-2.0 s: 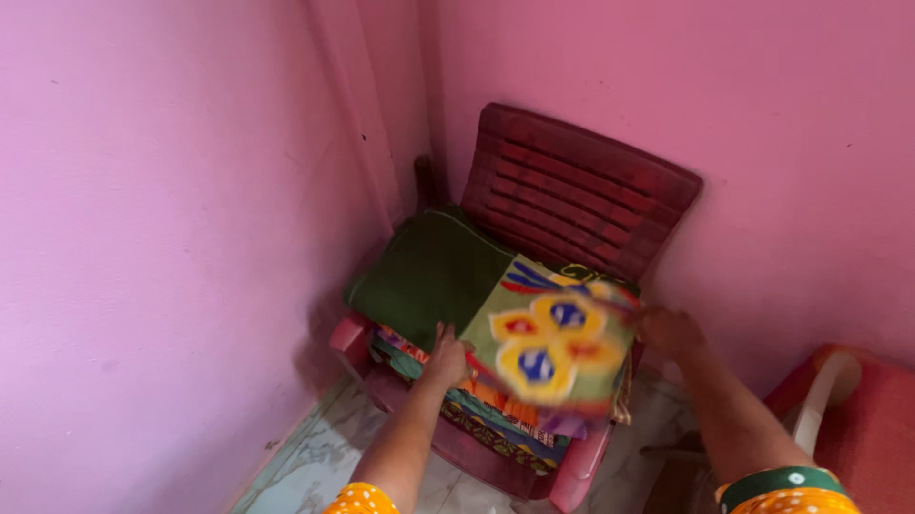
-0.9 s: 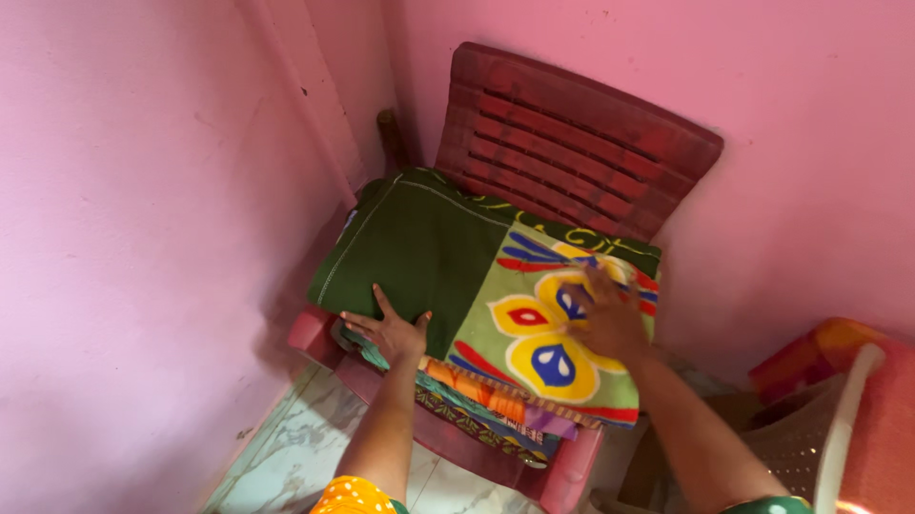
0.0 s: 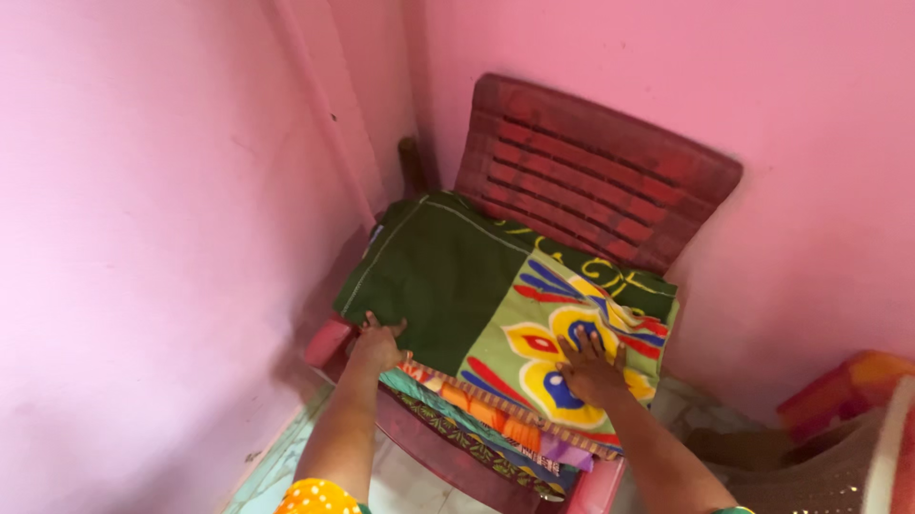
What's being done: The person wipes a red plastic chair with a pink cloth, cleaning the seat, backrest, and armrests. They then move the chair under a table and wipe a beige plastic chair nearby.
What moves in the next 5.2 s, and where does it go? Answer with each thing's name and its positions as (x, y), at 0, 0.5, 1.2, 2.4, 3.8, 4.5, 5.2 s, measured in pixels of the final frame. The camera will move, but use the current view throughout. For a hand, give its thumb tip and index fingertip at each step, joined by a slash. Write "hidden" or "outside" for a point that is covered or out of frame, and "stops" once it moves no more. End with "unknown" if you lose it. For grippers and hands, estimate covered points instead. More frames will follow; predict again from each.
left hand: (407, 356)/(402, 315) (369, 450)/(347, 445) unknown
right hand: (563, 368)/(562, 339) (569, 404)/(565, 385) outside unknown

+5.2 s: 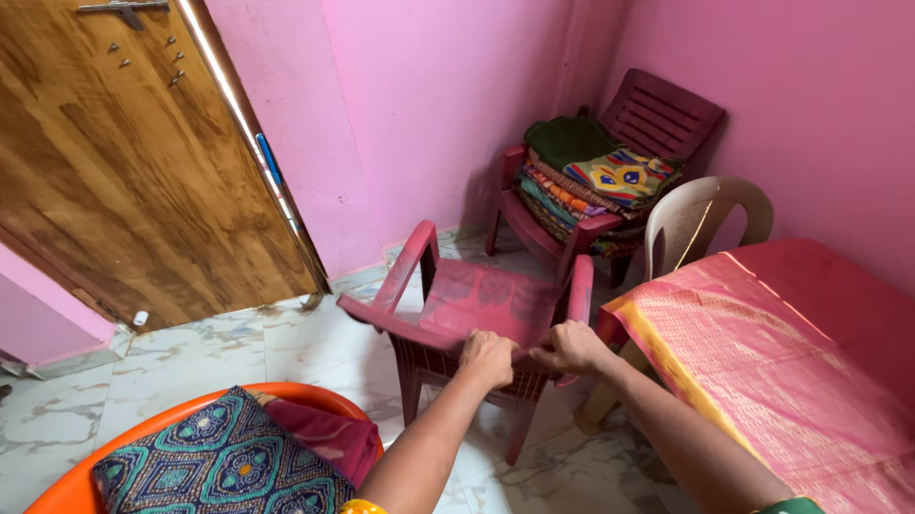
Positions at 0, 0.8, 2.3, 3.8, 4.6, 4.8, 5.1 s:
red plastic armchair: (479, 321) (480, 401) outside outside stops
left hand: (506, 371)/(514, 348) (460, 494)/(475, 489) outside outside outside outside outside
right hand: (532, 354)/(544, 352) outside/(511, 504) outside outside outside outside outside

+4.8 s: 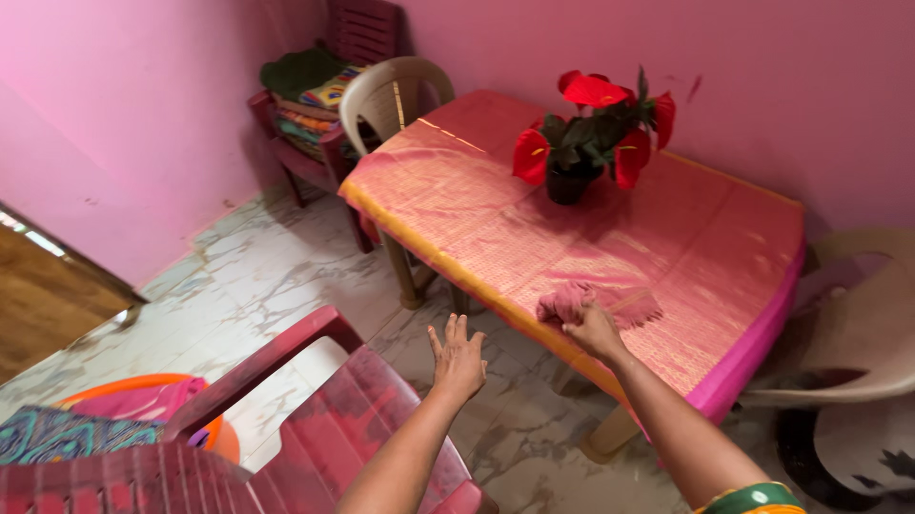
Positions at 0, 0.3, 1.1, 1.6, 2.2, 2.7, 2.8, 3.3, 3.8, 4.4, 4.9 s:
red plastic armchair: (307, 450) (307, 450) (307, 450) outside stops
pink wiping cloth: (589, 304) (452, 323) outside outside outside outside outside outside outside (48, 432) outside
left hand: (483, 366)/(482, 337) (447, 368)/(403, 309) outside outside outside outside outside outside outside outside outside
right hand: (565, 329)/(574, 320) (471, 312)/(463, 311) outside outside outside outside outside outside outside (14, 452)/(24, 440) outside

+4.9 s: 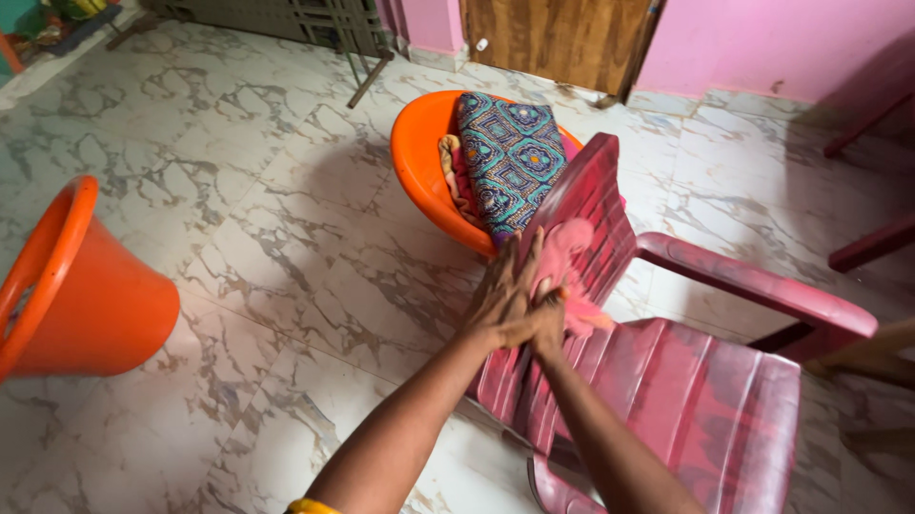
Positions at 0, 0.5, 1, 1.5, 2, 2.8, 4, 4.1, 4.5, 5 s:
red plastic armchair: (600, 364) (600, 364) (600, 364) (600, 364) (608, 358) (606, 370) (613, 344) stops
pink wiping cloth: (568, 271) (541, 364) (605, 240) (562, 360) (632, 192) (589, 364) (618, 242) (634, 159) (606, 256) (635, 172)
left hand: (569, 295)/(534, 224) (571, 280)/(553, 224) (590, 295)/(562, 227) (598, 284)/(553, 213) (607, 190)/(577, 159) (599, 197)/(580, 155) (632, 179)/(585, 139) (631, 183)/(588, 137) (633, 181)/(590, 139) (643, 199)/(594, 146)
right hand: (544, 282)/(556, 263) (525, 374)/(531, 345) (591, 242)/(614, 239) (540, 373)/(560, 344) (613, 189)/(632, 169) (580, 363)/(570, 361) (584, 217)/(608, 193) (607, 171)/(641, 142) (563, 257)/(582, 230) (648, 138)/(627, 158)

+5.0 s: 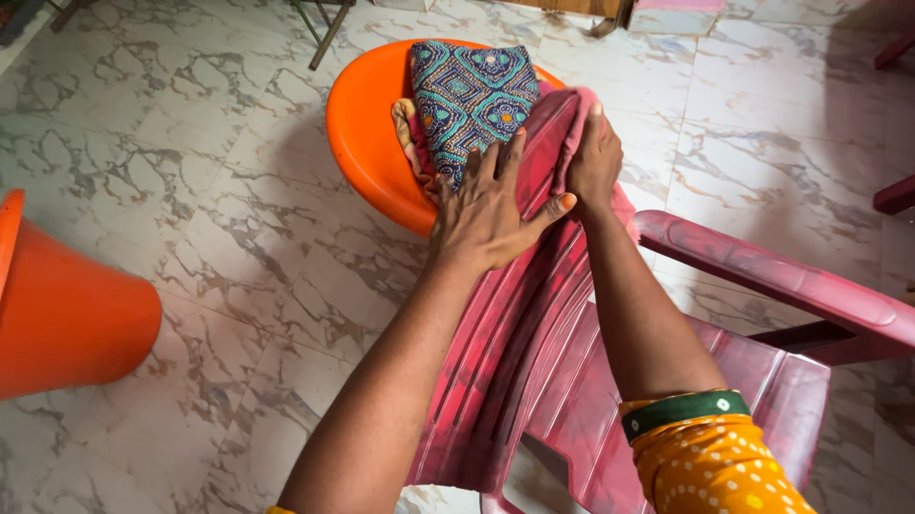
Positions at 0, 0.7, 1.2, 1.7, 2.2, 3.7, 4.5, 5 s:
red plastic armchair: (572, 364) (572, 364) (572, 364) (572, 364) (565, 344) (566, 335) (566, 339) (575, 349)
pink wiping cloth: (586, 150) (621, 234) (529, 397) (712, 251) (746, 262) (856, 315) (656, 222) (801, 284)
left hand: (574, 207)/(514, 128) (570, 216)/(515, 133) (562, 240)/(528, 147) (598, 271)/(606, 221) (601, 253)/(587, 227) (601, 237)/(586, 235) (597, 231)/(594, 221) (606, 240)/(580, 231)
right hand: (597, 104)/(578, 129) (617, 238)/(630, 226) (520, 392)/(536, 364) (700, 276)/(722, 251) (713, 250)/(736, 234) (894, 285)/(878, 301) (618, 206)/(629, 202) (791, 257)/(804, 258)

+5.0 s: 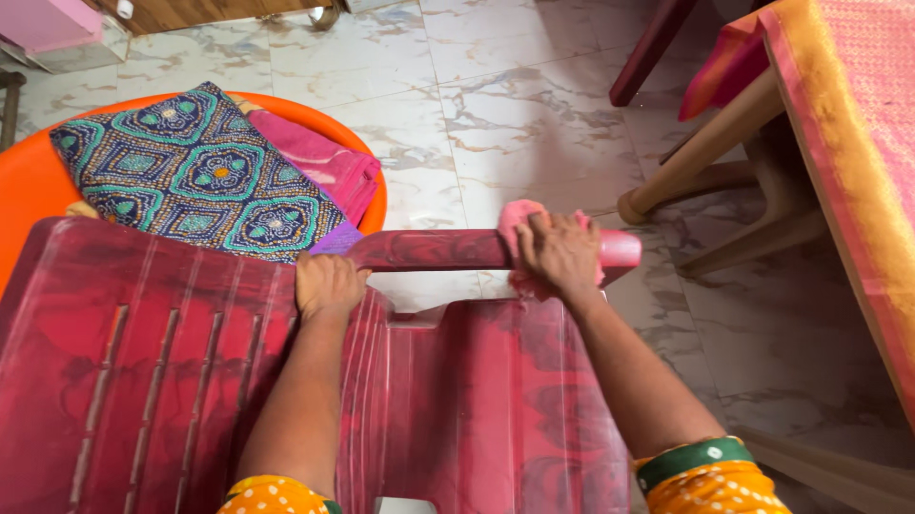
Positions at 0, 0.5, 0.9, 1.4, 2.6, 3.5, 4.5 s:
red plastic armchair: (400, 393) (406, 401) (411, 454) stops
pink wiping cloth: (543, 246) (627, 261) (600, 384) outside (595, 412) (487, 395) (461, 379)
left hand: (368, 273)/(338, 275) (373, 271)/(336, 264) (458, 428)/(436, 389) outside (488, 432)/(434, 432) (499, 439)/(441, 426) (492, 427)/(438, 427)
right hand: (523, 225)/(537, 218) (612, 287)/(655, 263) (594, 386)/(603, 356) outside/(637, 510) (564, 423)/(570, 369) (477, 414)/(443, 405) (422, 407)/(400, 368)

